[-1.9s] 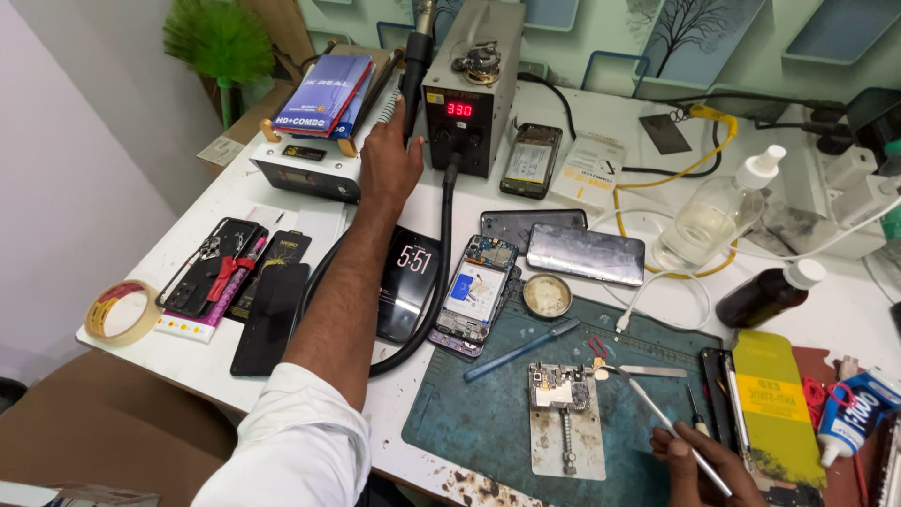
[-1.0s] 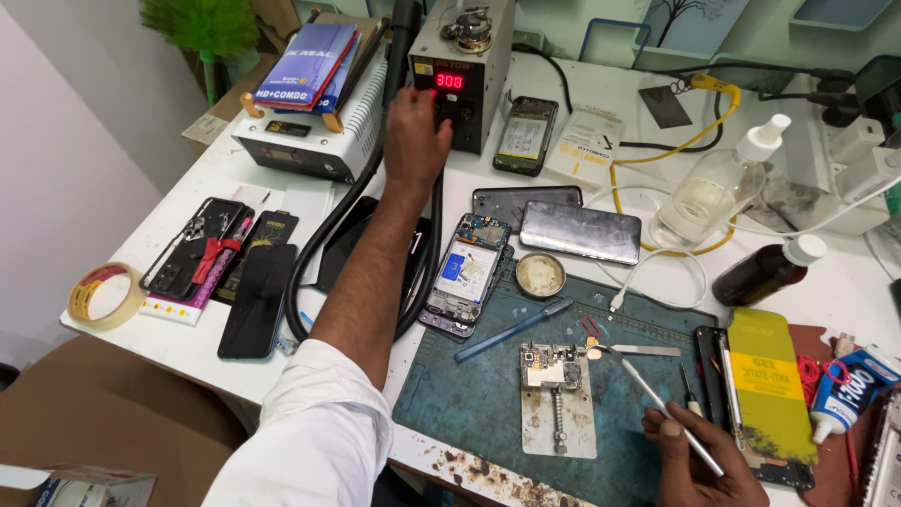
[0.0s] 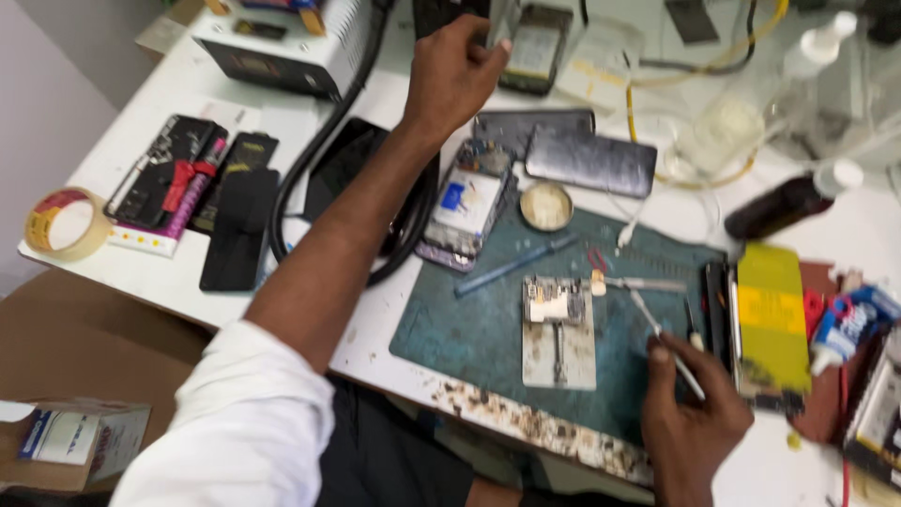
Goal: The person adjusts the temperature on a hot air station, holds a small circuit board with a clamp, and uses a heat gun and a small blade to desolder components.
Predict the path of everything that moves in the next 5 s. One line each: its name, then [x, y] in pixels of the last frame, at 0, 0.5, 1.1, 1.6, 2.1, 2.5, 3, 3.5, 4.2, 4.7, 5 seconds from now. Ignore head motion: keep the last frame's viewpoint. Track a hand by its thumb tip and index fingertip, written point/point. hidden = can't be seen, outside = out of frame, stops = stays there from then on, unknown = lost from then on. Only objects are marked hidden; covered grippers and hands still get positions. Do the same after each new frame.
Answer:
silver craft knife: [664, 342] [651, 324] [650, 338] stops
left hand: [507, 50]/[490, 28] [531, 336]/[547, 257] [535, 349]/[544, 275] [525, 360]/[541, 279] [525, 361]/[540, 281] [524, 360]/[536, 285] [523, 362]/[537, 285] [522, 362]/[538, 284] [521, 358]/[537, 283] [520, 355]/[538, 283] [519, 349]/[538, 282]
right hand: [663, 356]/[671, 343] [637, 352]/[649, 341] [629, 316]/[625, 291] [658, 345]/[658, 315] [663, 352]/[669, 332] [660, 346]/[660, 324] [658, 347]/[660, 328] [661, 346]/[663, 326] [663, 352]/[664, 330] [661, 343]/[663, 325] [664, 329]/[657, 305]

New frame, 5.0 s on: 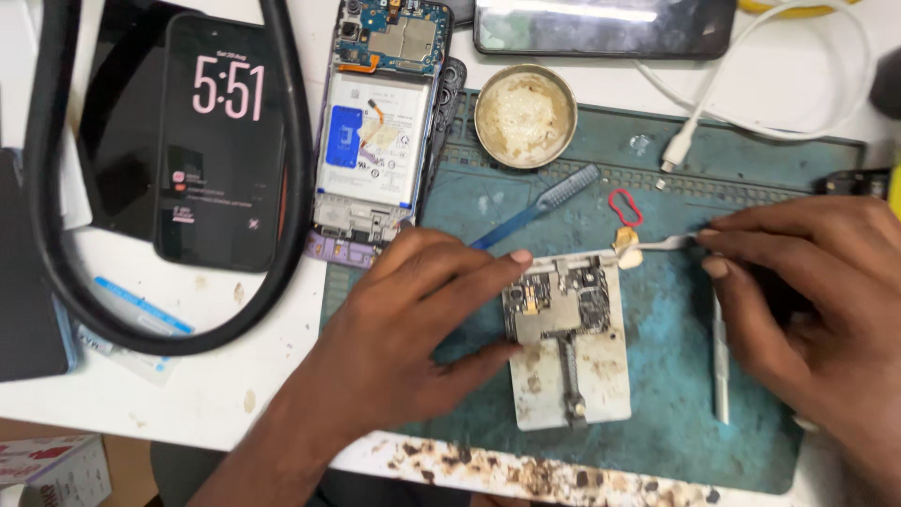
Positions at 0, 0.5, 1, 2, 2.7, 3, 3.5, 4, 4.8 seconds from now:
silver craft knife: [721, 335] [721, 335] [721, 335] [721, 335] [721, 335] [721, 335] [721, 335] [778, 305] [701, 299]
left hand: [509, 353]/[525, 262] [510, 312]/[511, 242] [540, 203]/[551, 146] [540, 154]/[517, 14] [544, 130]/[528, 28] [553, 137]/[550, 55] [566, 149]/[568, 72] [560, 145]/[563, 79] [562, 209]/[593, 142]
right hand: [724, 271]/[717, 241] [757, 198]/[793, 198] [858, 186]/[837, 165] [812, 212]/[814, 175] [754, 222]/[779, 185] [777, 211]/[779, 176] [689, 267]/[720, 206] [747, 235]/[754, 204] [678, 293]/[678, 249]

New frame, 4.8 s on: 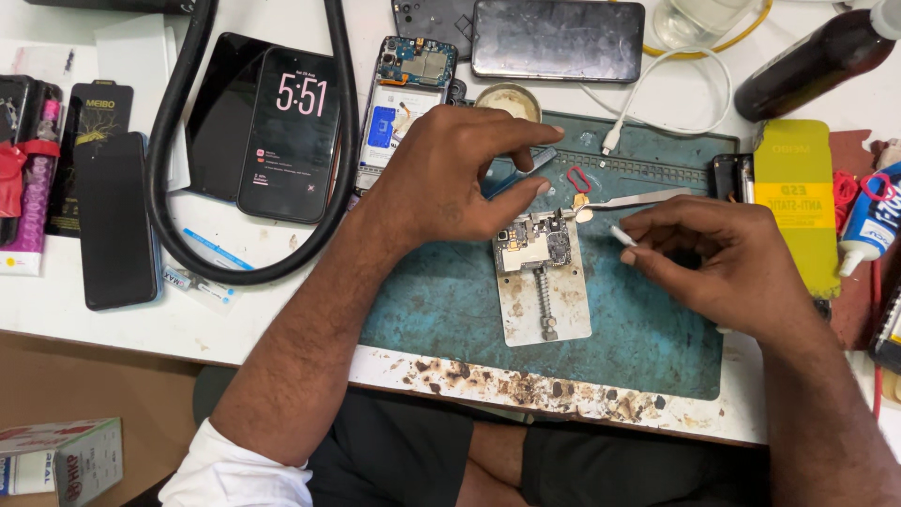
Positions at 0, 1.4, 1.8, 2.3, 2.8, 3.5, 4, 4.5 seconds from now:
silver craft knife: [641, 251] [672, 235] stops
metal circuit board clamp: [542, 282] [541, 282] [536, 281] [537, 281] [543, 280] [558, 272] stops
left hand: [535, 186]/[554, 135] [502, 273]/[499, 205] [508, 270]/[532, 196] [506, 271]/[527, 194] [504, 278]/[512, 211] [521, 278]/[514, 231] stops
right hand: [630, 262]/[627, 227] [554, 341]/[572, 322] [552, 334]/[554, 319] [562, 327]/[543, 316] [548, 318]/[572, 312] [558, 268]/[571, 264] [557, 269]/[573, 263] [563, 274]/[582, 276]

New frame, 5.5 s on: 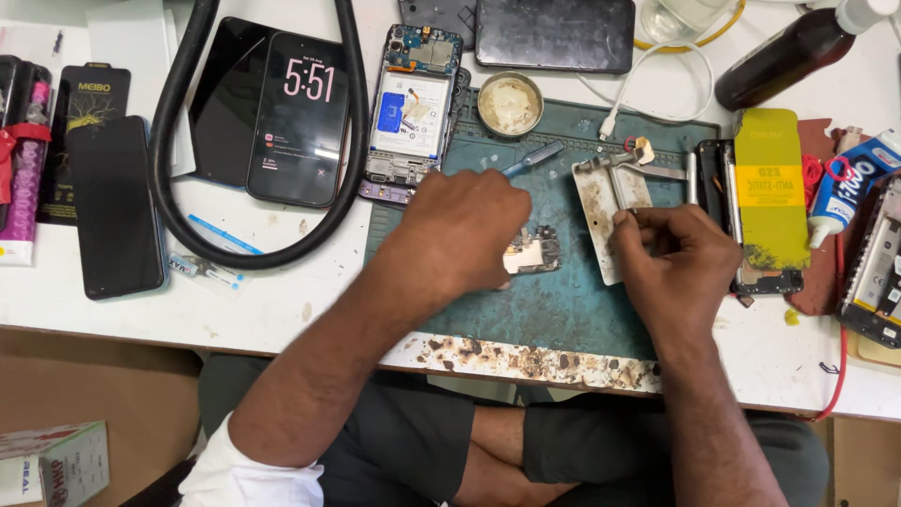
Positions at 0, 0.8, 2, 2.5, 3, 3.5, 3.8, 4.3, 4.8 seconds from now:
small phone circuit board: [527, 252] [531, 253] [536, 256] [533, 257] [532, 256] [511, 164] [504, 167] [536, 260] [534, 258]
clear spray bottle: [687, 17] [687, 17] hidden [753, 65] [750, 91] [727, 186] [712, 185] [750, 121] outside
left hand: [503, 285]/[504, 229] [496, 277]/[498, 232] [509, 280]/[510, 237] [492, 281]/[489, 246] [491, 279]/[489, 242] [472, 199]/[465, 143] [464, 208]/[454, 159] [516, 297]/[501, 246] [535, 184]/[551, 182]

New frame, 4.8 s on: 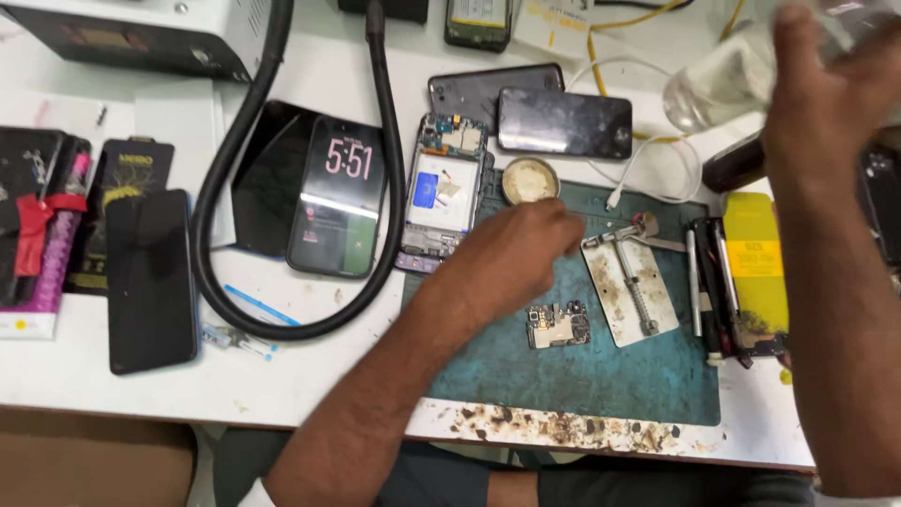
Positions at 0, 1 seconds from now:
clear spray bottle: [753, 68] [721, 71]
left hand: [548, 252]/[563, 251] [518, 183]/[545, 133]
right hand: [783, 44]/outside [646, 174]/[670, 141]

